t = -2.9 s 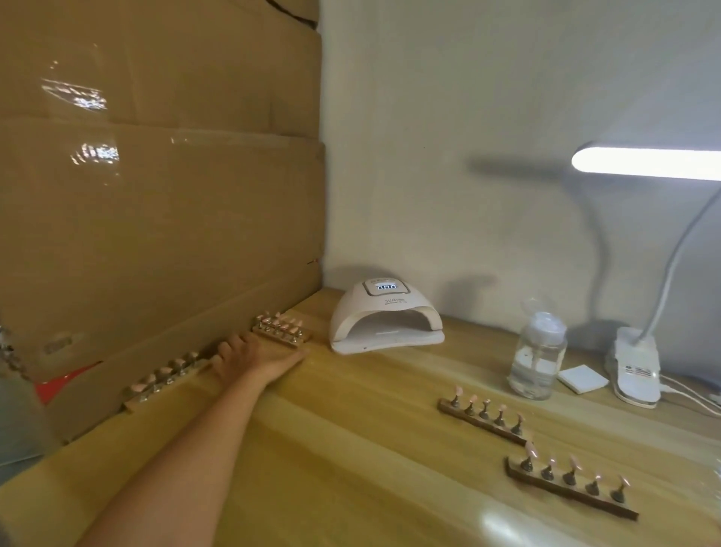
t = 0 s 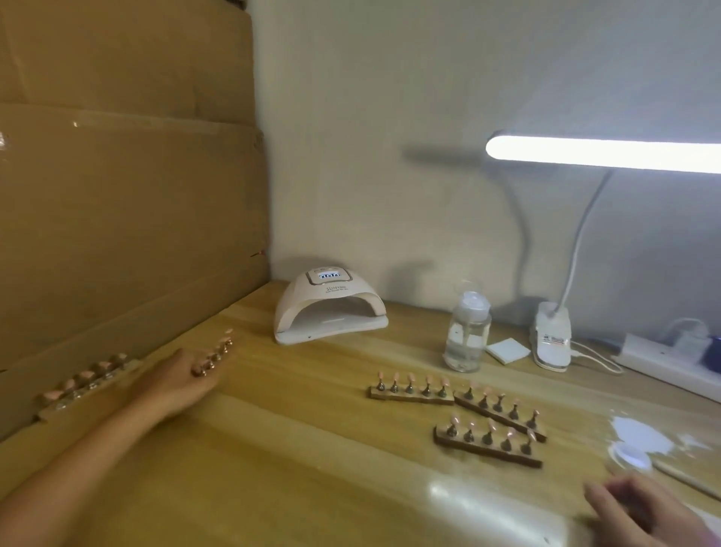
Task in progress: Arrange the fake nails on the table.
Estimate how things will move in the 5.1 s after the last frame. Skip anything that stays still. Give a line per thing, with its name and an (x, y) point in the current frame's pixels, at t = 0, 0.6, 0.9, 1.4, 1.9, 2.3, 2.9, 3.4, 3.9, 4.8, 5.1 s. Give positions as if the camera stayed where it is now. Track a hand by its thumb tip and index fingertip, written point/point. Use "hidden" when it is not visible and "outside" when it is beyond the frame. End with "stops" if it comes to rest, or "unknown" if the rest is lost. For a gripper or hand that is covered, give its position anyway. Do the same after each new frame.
wooden nail holder strip: hidden (476, 479) (496, 472) (558, 495) (561, 497) (566, 503) (569, 508) (568, 507) (563, 501) (539, 482) (542, 482)
pink fake nail on metal stand: hidden (448, 455) (466, 444) (521, 463) (523, 464) (530, 467) (540, 475) (539, 474) (530, 466) (506, 447) (507, 451)
white dotting tool: (689, 480) (689, 480) (689, 480) (689, 480) (689, 480) (689, 480) (689, 480) (689, 480) (689, 480) (720, 493) outside

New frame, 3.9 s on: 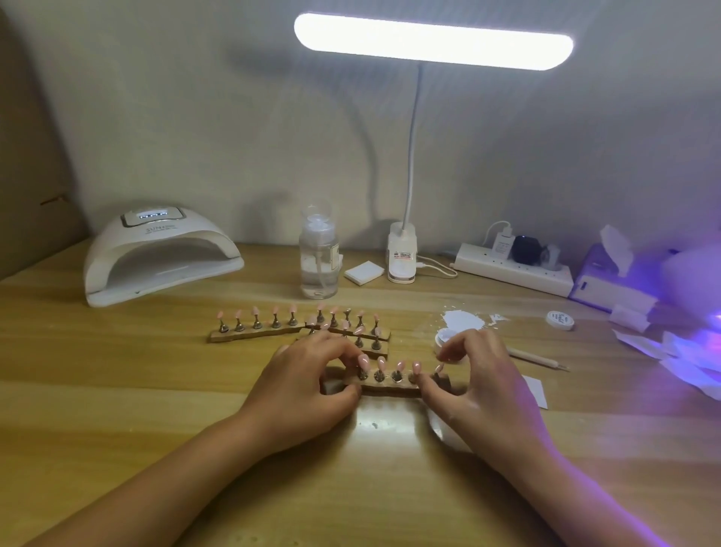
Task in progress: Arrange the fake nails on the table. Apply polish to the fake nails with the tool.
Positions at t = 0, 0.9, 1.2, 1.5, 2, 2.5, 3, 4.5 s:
wooden nail holder strip: (390, 388) (373, 378) (374, 378) (329, 371) (306, 363) stops
pink fake nail on metal stand: (364, 367) (345, 356) (345, 359) (301, 356) (357, 353) (433, 372) stops
white dotting tool: (525, 356) (511, 350) (517, 322) (500, 329) (513, 321) (497, 309) (487, 313) (516, 357)
left hand: (362, 386)/(368, 372) (348, 368)/(347, 362) (351, 365)/(347, 363) (308, 361)/(303, 360) (357, 364)/(363, 361) (434, 379)/(440, 381) (439, 377)/(440, 371) (432, 376)/(436, 375)
right hand: (416, 374)/(438, 364) (515, 353)/(518, 353) (520, 333)/(523, 328) (501, 342)/(513, 326) (521, 317)/(504, 309) (489, 300)/(488, 312) (474, 307)/(476, 317) (451, 346)/(474, 361)

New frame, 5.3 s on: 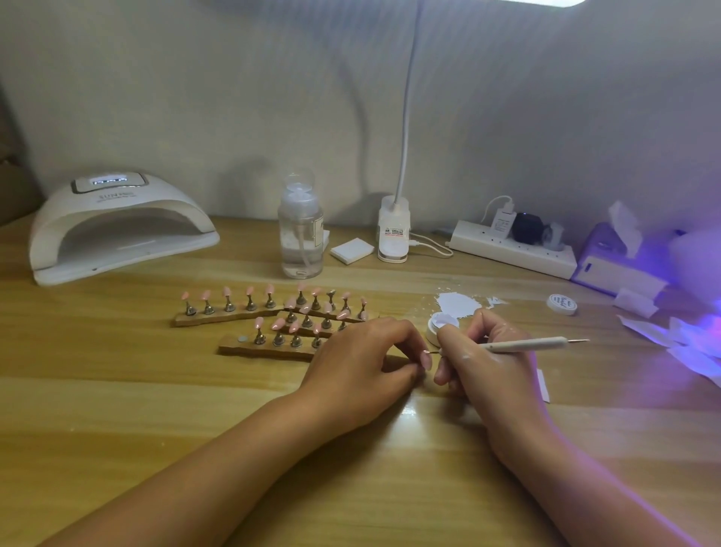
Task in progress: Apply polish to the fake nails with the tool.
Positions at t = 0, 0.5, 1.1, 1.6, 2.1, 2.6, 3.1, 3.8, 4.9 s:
white dotting tool: (513, 345) (512, 346) (532, 346) (513, 335) (501, 332) (495, 328) (529, 352) (511, 354) (509, 353)
right hand: (437, 333)/(460, 355) (437, 332)/(457, 354) (458, 330)/(472, 350) (470, 304)/(485, 322) (456, 303)/(472, 329) (454, 307)/(471, 326) (454, 318)/(477, 337) (443, 341)/(456, 357) (443, 344)/(453, 361)

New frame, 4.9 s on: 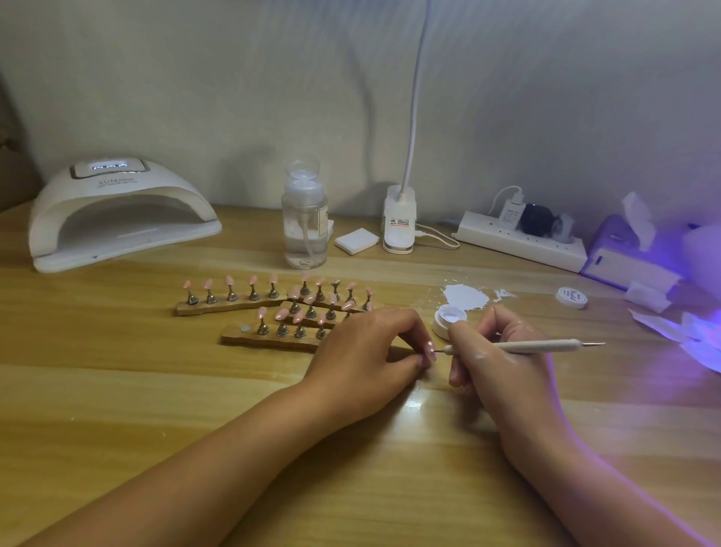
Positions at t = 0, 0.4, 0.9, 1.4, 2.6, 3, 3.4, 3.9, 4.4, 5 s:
white dotting tool: (520, 346) (520, 346) (522, 347) (519, 347) (522, 347) (522, 346) (522, 347) (526, 346) (542, 350) (523, 348)
right hand: (451, 336)/(461, 353) (446, 326)/(467, 354) (448, 322)/(472, 349) (447, 322)/(467, 350) (452, 340)/(467, 361) (453, 340)/(464, 361) (452, 337)/(467, 361) (456, 334)/(470, 361) (456, 312)/(483, 335) (452, 334)/(470, 362)

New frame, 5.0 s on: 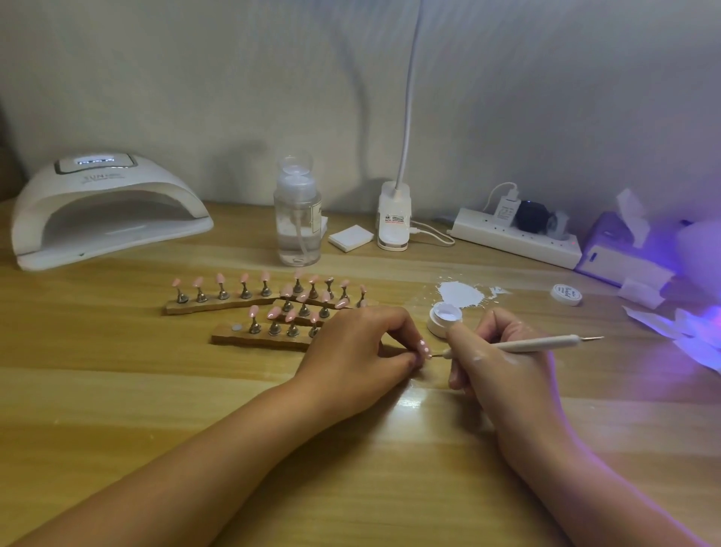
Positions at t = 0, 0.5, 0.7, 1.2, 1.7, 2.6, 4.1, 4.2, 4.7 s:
white dotting tool: (518, 346) (518, 345) (520, 345) (521, 345) (550, 347) (563, 348) (497, 358) stops
white paper wipe: hidden hidden hidden hidden (483, 376) (483, 376) (461, 374) stops
left hand: (418, 358)/(429, 356) (417, 357)/(427, 357) (417, 358)/(428, 356) (420, 357)/(429, 356) (417, 356)/(429, 357) (433, 348)/(429, 346) (420, 351)/(417, 350) stops
right hand: (446, 332)/(465, 360) (443, 327)/(467, 357) (446, 324)/(469, 356) (447, 322)/(468, 357) (478, 321)/(498, 348) (505, 280)/(515, 314) (439, 345)/(449, 353) stops

